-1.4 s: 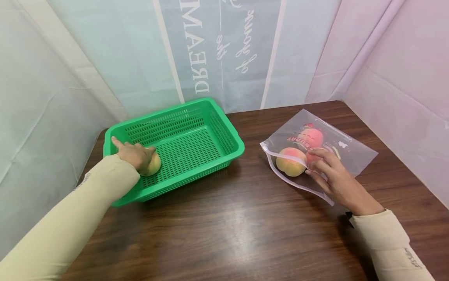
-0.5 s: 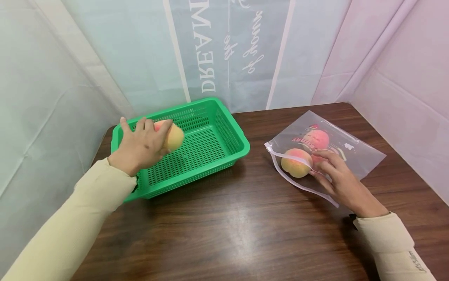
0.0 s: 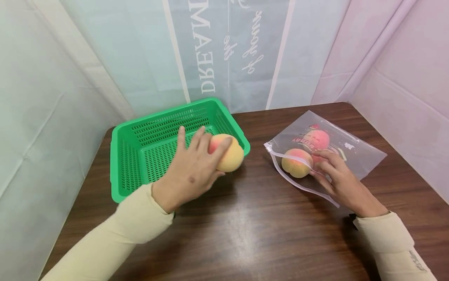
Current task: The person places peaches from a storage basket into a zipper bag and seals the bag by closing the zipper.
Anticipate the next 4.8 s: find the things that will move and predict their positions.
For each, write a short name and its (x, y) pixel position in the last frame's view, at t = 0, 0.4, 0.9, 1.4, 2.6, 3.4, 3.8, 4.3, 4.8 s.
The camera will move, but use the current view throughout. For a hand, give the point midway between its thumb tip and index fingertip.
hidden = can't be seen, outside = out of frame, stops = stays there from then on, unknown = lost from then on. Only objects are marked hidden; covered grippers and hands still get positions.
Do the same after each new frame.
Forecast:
yellow-pink peach: (227, 153) (258, 174) (281, 182) (293, 182) (305, 180) (307, 174) (308, 172) (312, 172) (313, 172)
left hand: (229, 157) (265, 181) (290, 188) (299, 188) (306, 182) (312, 169) (315, 168) (318, 168) (319, 168)

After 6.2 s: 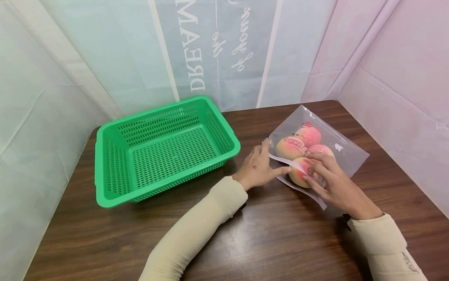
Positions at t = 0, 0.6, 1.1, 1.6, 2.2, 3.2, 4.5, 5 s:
left hand: (283, 153) (270, 143) (269, 144) (264, 147) (265, 155) (268, 157) (265, 157) (264, 156)
right hand: (310, 177) (304, 175) (292, 170) (279, 158) (274, 158) (275, 157) (286, 164) (291, 161)

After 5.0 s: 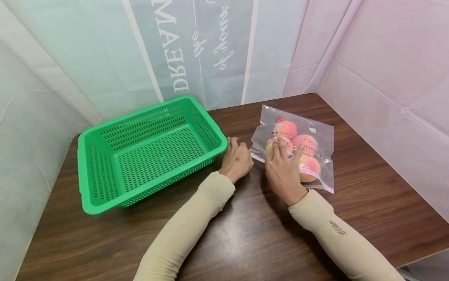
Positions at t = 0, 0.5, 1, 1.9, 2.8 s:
right hand: (275, 154) (280, 159) (289, 166) (301, 168) (316, 177)

